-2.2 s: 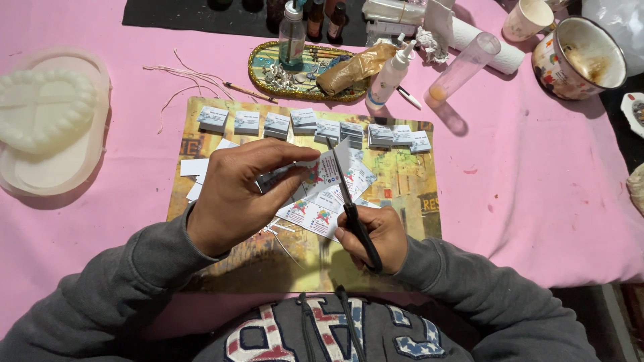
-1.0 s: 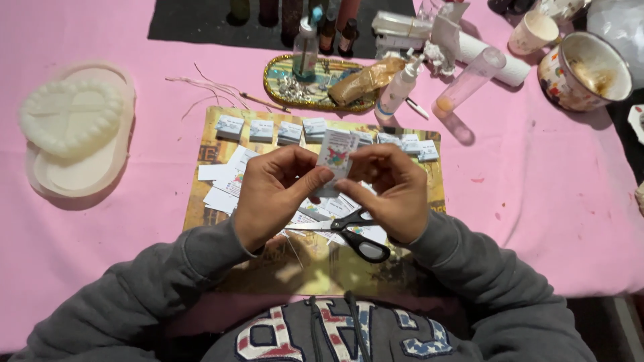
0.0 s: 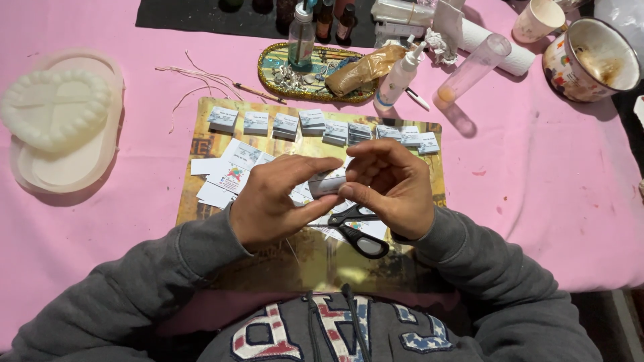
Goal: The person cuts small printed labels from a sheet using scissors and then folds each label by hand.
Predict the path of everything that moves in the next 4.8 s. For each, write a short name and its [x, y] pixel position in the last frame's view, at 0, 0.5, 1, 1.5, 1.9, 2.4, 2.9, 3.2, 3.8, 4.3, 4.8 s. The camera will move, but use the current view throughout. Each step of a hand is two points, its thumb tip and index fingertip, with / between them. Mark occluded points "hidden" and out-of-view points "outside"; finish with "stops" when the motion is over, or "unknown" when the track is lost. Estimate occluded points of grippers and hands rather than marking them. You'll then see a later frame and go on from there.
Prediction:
small printed paper label: [328, 184] [327, 186] [330, 184] [340, 180] [342, 179] [341, 177] [342, 179] [343, 180] [342, 184] stops
left hand: [337, 203]/[336, 163] [335, 200]/[324, 175] [331, 196]/[335, 180] [329, 194]/[334, 180] [329, 193]/[333, 181] [327, 190]/[330, 178] [327, 192]/[329, 179] [324, 191]/[328, 179] [326, 191]/[327, 183] [325, 192]/[326, 184] [321, 186]/[323, 177]
right hand: [347, 191]/[351, 152] [333, 201]/[334, 177] [339, 192]/[339, 165] [351, 181]/[349, 158] [353, 181]/[351, 160] [351, 187]/[349, 160] [352, 183]/[344, 167] [350, 186]/[343, 170] [349, 191]/[346, 176] [350, 190]/[349, 179] [352, 184]/[349, 172]

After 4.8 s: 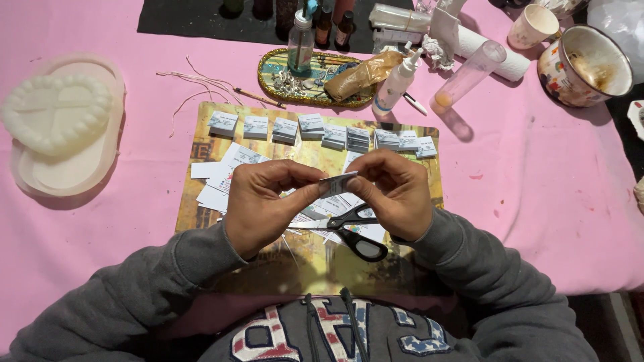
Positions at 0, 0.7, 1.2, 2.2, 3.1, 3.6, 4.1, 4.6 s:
small printed paper label: [337, 185] [343, 190] [331, 187] [346, 226] [347, 237] [347, 236] [346, 244] [349, 242]
left hand: [320, 189]/[323, 180] [326, 195]/[328, 187] [325, 193]/[320, 186] [333, 241]/[341, 221] [335, 246]/[334, 239] [329, 241]/[325, 234] [332, 255]/[329, 245] [330, 252]/[334, 242]
right hand: [351, 187]/[349, 175] [360, 180]/[360, 176] [338, 192]/[336, 184] [349, 233]/[354, 224] [358, 248]/[356, 225] [378, 234]/[375, 226] [355, 248]/[356, 242] [359, 245]/[362, 235]

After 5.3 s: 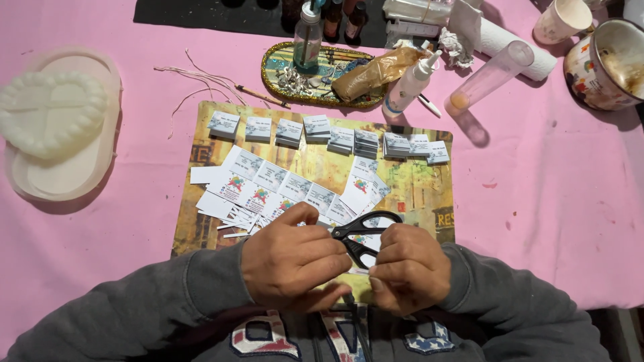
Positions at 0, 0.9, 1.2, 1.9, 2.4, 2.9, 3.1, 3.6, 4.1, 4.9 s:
small printed paper label: [359, 270] [360, 276] [362, 225] [364, 145] [364, 144] [364, 144] [364, 144] [362, 146] [361, 148] [347, 167]
left hand: [343, 285]/[343, 266] [342, 285]/[348, 273] [340, 284]/[345, 272] [339, 284]/[344, 272] [348, 212]/[342, 199] [341, 186]/[340, 167] [342, 190]/[341, 170] [328, 141]/[321, 137] [350, 133]/[345, 135] [343, 137]/[348, 122]
right hand: [373, 273]/[377, 267] [369, 280]/[373, 277] [389, 250]/[391, 247] [375, 169]/[368, 149] [382, 174]/[369, 146] [382, 179]/[369, 145] [385, 177]/[372, 143] [354, 158]/[351, 138] [368, 159]/[367, 158] [362, 188]/[350, 173]

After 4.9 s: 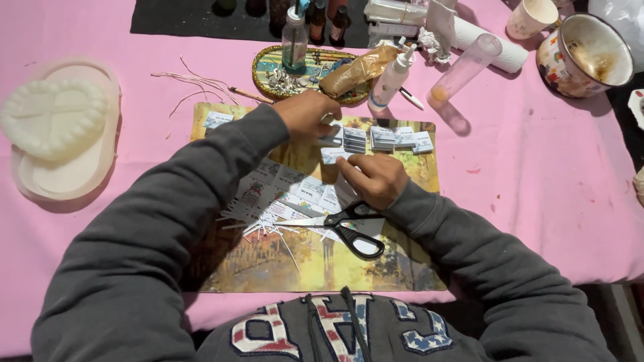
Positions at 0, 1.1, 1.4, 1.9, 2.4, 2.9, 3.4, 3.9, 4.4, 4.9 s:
black-handled scissors: [331, 221] [331, 221] [331, 221] [331, 221] [349, 226] [408, 214] [416, 143] [422, 128] [378, 136] [364, 153]
small printed paper label: [335, 156] [335, 135] stops
folded grey-white label: [328, 120] hidden hidden [305, 125] stops
printed label with colourful logo: [349, 171] [349, 171] [349, 171] [349, 171] [346, 179] [344, 186] [345, 192] [321, 176] [313, 177] [261, 192]
small blank white paper piece: hidden hidden hidden hidden hidden hidden hidden [332, 183] [318, 175] [320, 213]
left hand: [332, 131]/[336, 118] [330, 129]/[333, 123] [337, 160]/[337, 152] [340, 206]/[343, 188] [358, 199]/[365, 173] [337, 207]/[342, 188] [327, 218]/[348, 173] [323, 189]/[317, 174] [310, 181]/[304, 166] [260, 186]/[256, 176]
right hand: [351, 175]/[338, 162] [345, 155]/[340, 140] [365, 169]/[372, 159] [361, 213]/[361, 193] [382, 247]/[372, 220] [427, 229]/[417, 210] [409, 176]/[401, 158] [411, 164]/[405, 151] [398, 158]/[359, 142] [358, 182]/[354, 175]

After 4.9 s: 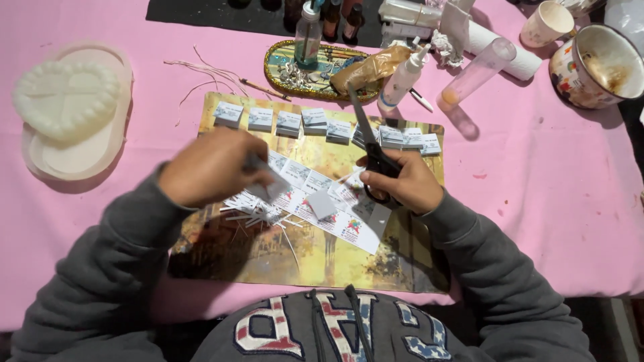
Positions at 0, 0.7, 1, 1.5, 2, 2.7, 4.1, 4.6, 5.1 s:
black-handled scissors: [371, 148] [371, 156] [376, 171] [360, 197] stops
printed label with colourful logo: [268, 179] [317, 125] [325, 126] [338, 136] [341, 143] [342, 143] [338, 141] [341, 147] [345, 152]
left hand: [266, 174]/[263, 164] [322, 143]/[322, 122] [327, 150]/[320, 141] [333, 159]/[331, 153] [338, 165]/[334, 164] [339, 167]/[334, 166] [337, 163]/[334, 162] [341, 169]/[336, 168] [344, 175]/[336, 175]
right hand: [363, 176]/[360, 169] [358, 195]/[355, 161] [353, 211]/[354, 186] [369, 234]/[337, 202] [367, 236]/[339, 201] [366, 233]/[342, 195] [351, 226]/[347, 210] stops

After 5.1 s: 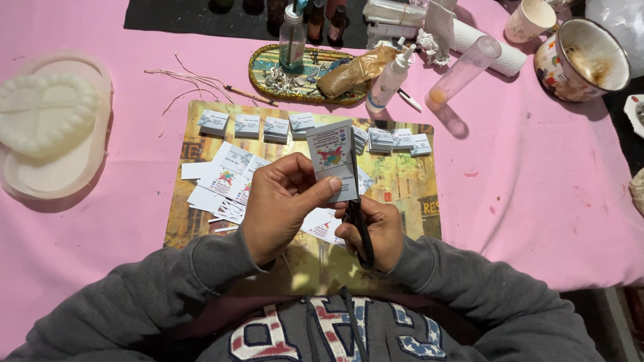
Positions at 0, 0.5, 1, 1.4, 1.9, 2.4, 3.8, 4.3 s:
black-handled scissors: [355, 201] [357, 204] [362, 199] [361, 197] [386, 179] [375, 190] stops
printed label with colourful logo: [332, 162] [334, 166] [339, 174] [339, 174] [325, 154] [335, 151] stops
left hand: [333, 183]/[325, 184] [336, 187]/[332, 184] [339, 194]/[332, 195] [339, 193]/[337, 191] [317, 179]/[309, 156] [313, 168]/[314, 137] [318, 173]/[318, 142] [317, 172]/[318, 140]
right hand: [341, 231]/[338, 215] [336, 221]/[331, 211] [343, 216]/[334, 207] [341, 217]/[331, 206] [368, 201]/[363, 190] [380, 236]/[351, 200] [365, 224]/[354, 205] [364, 222]/[356, 208]

